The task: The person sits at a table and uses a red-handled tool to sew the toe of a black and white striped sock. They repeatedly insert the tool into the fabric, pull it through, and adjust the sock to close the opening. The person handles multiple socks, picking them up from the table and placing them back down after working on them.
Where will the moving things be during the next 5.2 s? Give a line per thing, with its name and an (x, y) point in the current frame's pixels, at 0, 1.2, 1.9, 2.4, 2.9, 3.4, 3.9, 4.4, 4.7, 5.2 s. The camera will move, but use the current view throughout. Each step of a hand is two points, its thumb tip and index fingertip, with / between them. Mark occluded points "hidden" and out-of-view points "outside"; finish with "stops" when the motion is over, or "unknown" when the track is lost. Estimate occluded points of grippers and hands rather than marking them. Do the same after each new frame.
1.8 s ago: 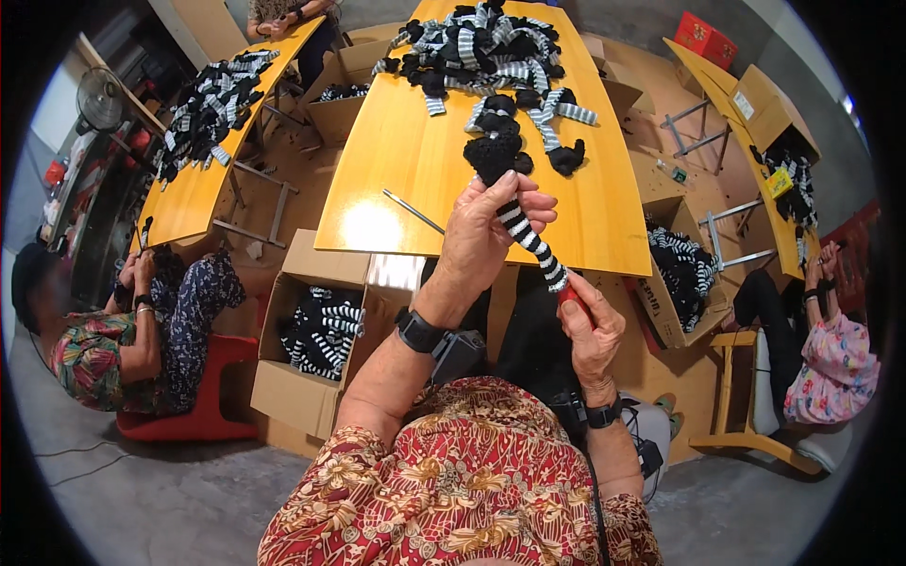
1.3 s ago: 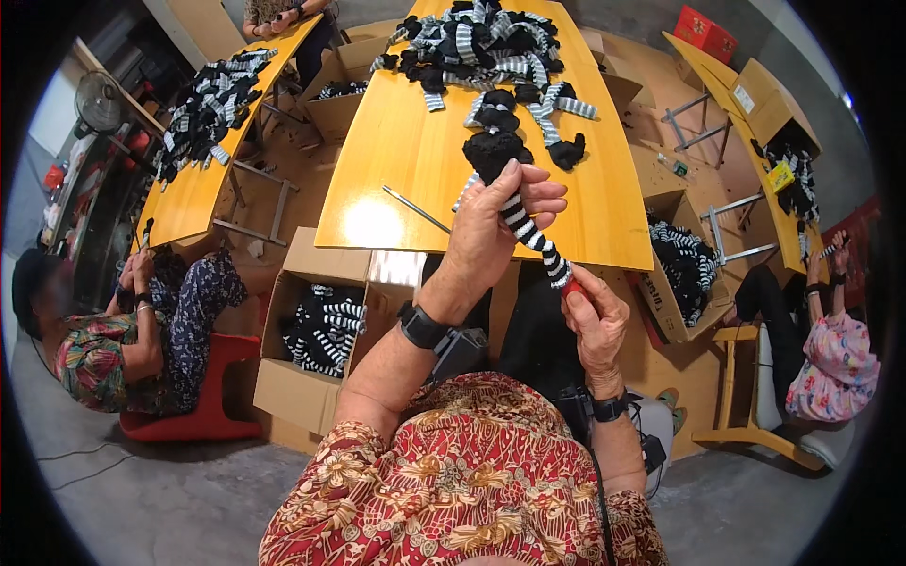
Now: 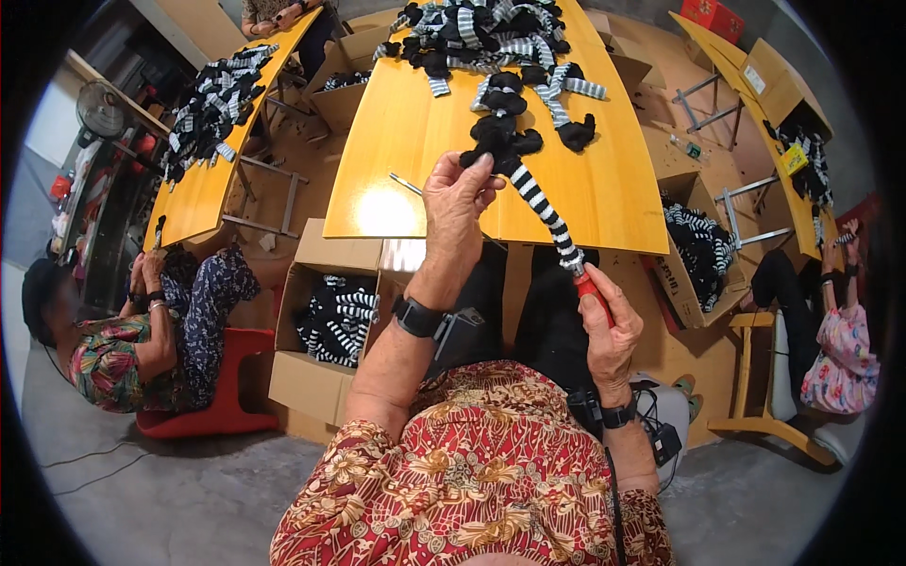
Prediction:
black and white striped sock with black foot: (525, 184) (521, 200) (521, 201) (515, 208) (521, 203) (523, 233) (524, 227) (528, 215) (507, 239) (506, 234)
red-handled screwdriver: (585, 284) (584, 297) (569, 287) (569, 293) (558, 278) (587, 302) (591, 309) (587, 306) (568, 311) (568, 311)
left hand: (487, 158)/(478, 159) (487, 162)/(504, 160) (489, 164)/(499, 162) (483, 171)/(491, 181) (498, 176)/(503, 184) (464, 205)/(488, 178) (476, 198)/(481, 191) (478, 195)/(483, 185) (462, 182)/(486, 177) (469, 185)/(474, 170)
right hand: (586, 297)/(588, 268) (582, 307)/(587, 275) (569, 298)/(574, 270) (568, 302)/(572, 271) (563, 289)/(567, 261) (588, 311)/(587, 288) (597, 318)/(592, 291) (585, 316)/(590, 289) (569, 329)/(567, 305) (573, 326)/(572, 301)

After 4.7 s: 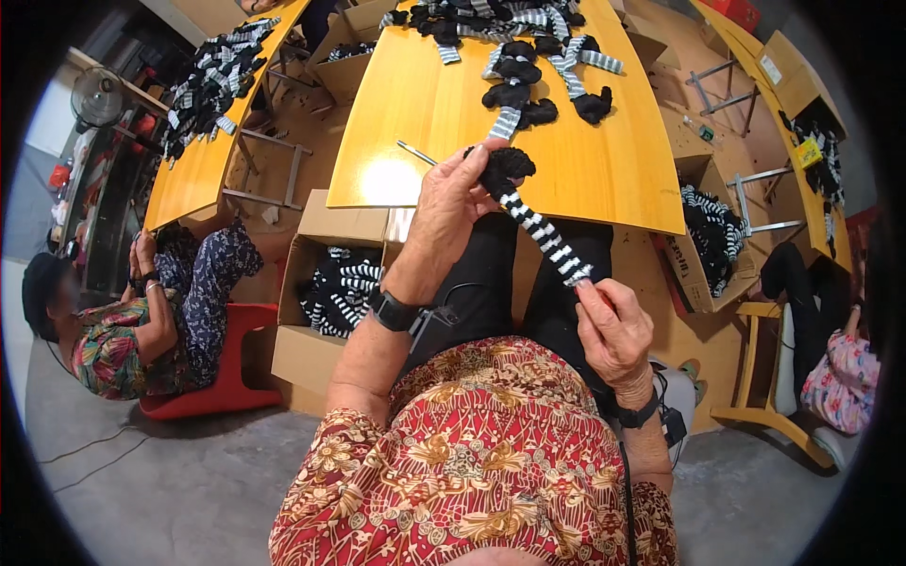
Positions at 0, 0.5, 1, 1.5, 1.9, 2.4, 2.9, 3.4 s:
black and white striped sock with black foot: (522, 211) (521, 205) (534, 205) (551, 204) (531, 207) (540, 193) (484, 149) (504, 157)
red-handled screwdriver: (585, 289) (584, 289) (590, 296) (590, 289) (592, 290) (574, 277) (640, 268) (575, 160)
left hand: (475, 149)/(500, 145) (482, 153)/(487, 138) (500, 162)/(504, 153) (523, 172)/(518, 169) (487, 156)/(505, 158) (511, 151)/(517, 153) (448, 117)/(451, 113) (492, 145)/(482, 114)
right hand: (584, 307)/(584, 283) (588, 305)/(589, 279) (590, 304)/(594, 277) (588, 298)/(596, 272) (593, 301)/(596, 274) (578, 290)/(583, 258) (646, 280)/(642, 253) (579, 169)/(582, 150)

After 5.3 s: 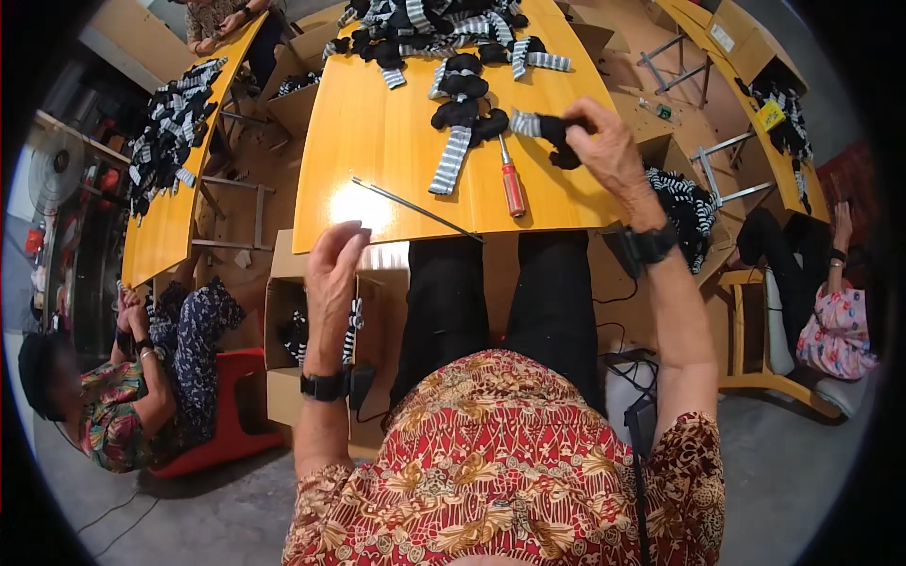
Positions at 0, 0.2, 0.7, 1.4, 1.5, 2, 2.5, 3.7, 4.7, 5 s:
black and white striped sock with black foot: hidden hidden (398, 282) (420, 305) (415, 305) (383, 303) (339, 301) hidden hidden hidden
inside-out grey striped sock with black foot: (551, 130) (523, 190) (508, 204) (551, 230) (559, 237) (584, 248) (559, 226) (492, 263) (477, 225) (498, 219)
left hand: (362, 236)/(361, 222) (469, 219)/(456, 170) (400, 287)/(406, 285) (425, 316)/(422, 313) (429, 316)/(425, 310) (431, 314)/(423, 306) (363, 327)/(353, 315) (486, 279)/(493, 262) (472, 214)/(485, 210) (479, 203)/(498, 201)
right hand: (576, 127)/(571, 119) (543, 147)/(527, 142) (536, 165)/(527, 159) (571, 185)/(567, 176) (577, 187)/(573, 177) (598, 192)/(592, 181) (577, 179)/(573, 170) (487, 211)/(478, 205) (516, 285)/(515, 258) (535, 238)/(532, 232)

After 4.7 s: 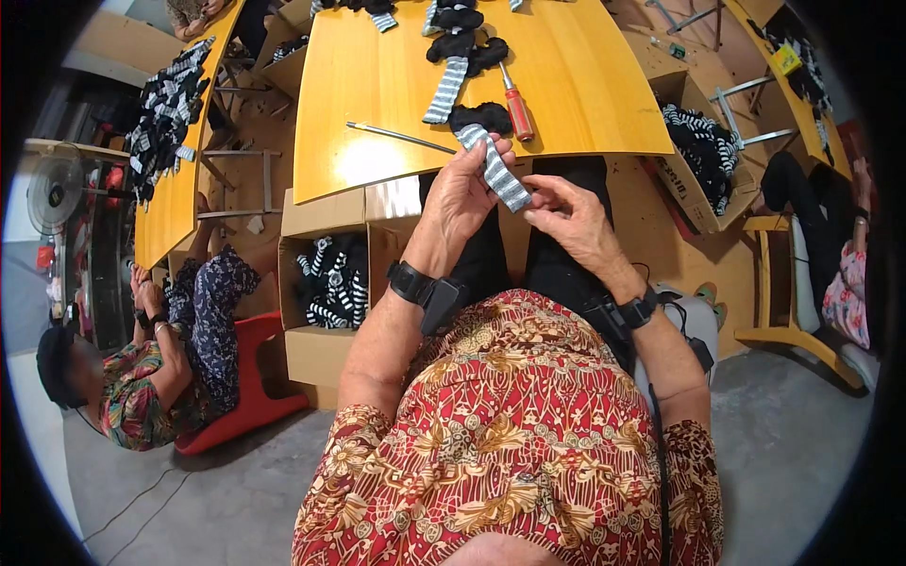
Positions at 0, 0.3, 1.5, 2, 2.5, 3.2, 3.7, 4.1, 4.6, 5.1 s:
inside-out grey striped sock with black foot: (484, 149) (505, 137) (582, 135) (584, 136) (591, 138) (598, 144) (594, 155) (587, 155) (596, 185) (597, 185)
left hand: (479, 141)/(494, 137) (485, 125)/(506, 124) (552, 150)/(550, 148) (554, 151)/(550, 150) (559, 150)/(559, 151) (565, 157)/(563, 165) (586, 168)/(588, 171) (568, 168)/(557, 170) (591, 179)/(593, 181) (589, 182)/(586, 184)
right hand: (531, 212)/(529, 185) (547, 158)/(545, 152) (579, 169)/(572, 156) (575, 162)/(572, 158) (577, 161)/(575, 161) (584, 168)/(587, 169) (598, 172)/(598, 171) (590, 177)/(588, 174) (607, 179)/(604, 196) (607, 183)/(604, 194)

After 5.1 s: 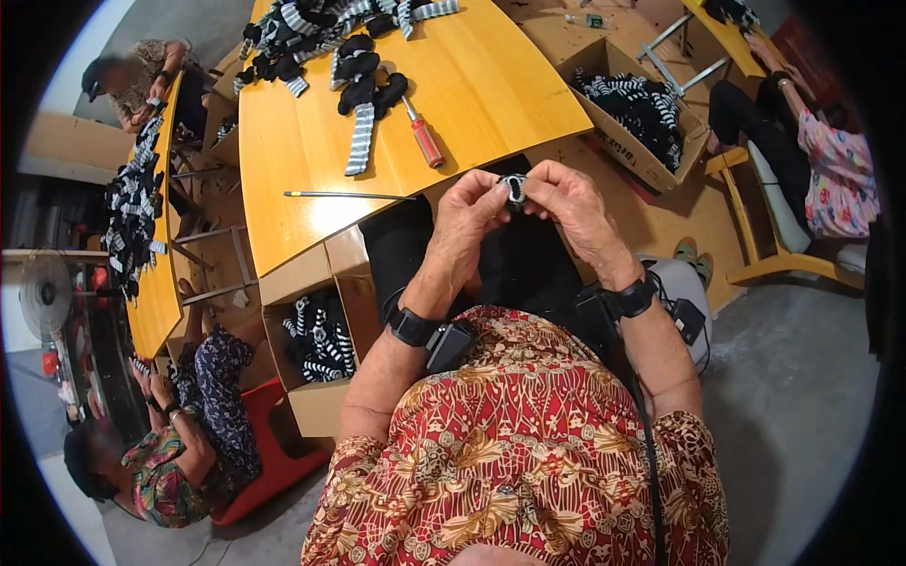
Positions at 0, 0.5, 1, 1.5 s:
left hand: (507, 187)/(506, 189) (499, 174)/(501, 176) (511, 202)/(505, 191) (497, 213)/(500, 209)
right hand: (524, 182)/(525, 193) (524, 186)/(531, 185) (521, 202)/(522, 199) (512, 215)/(513, 209)

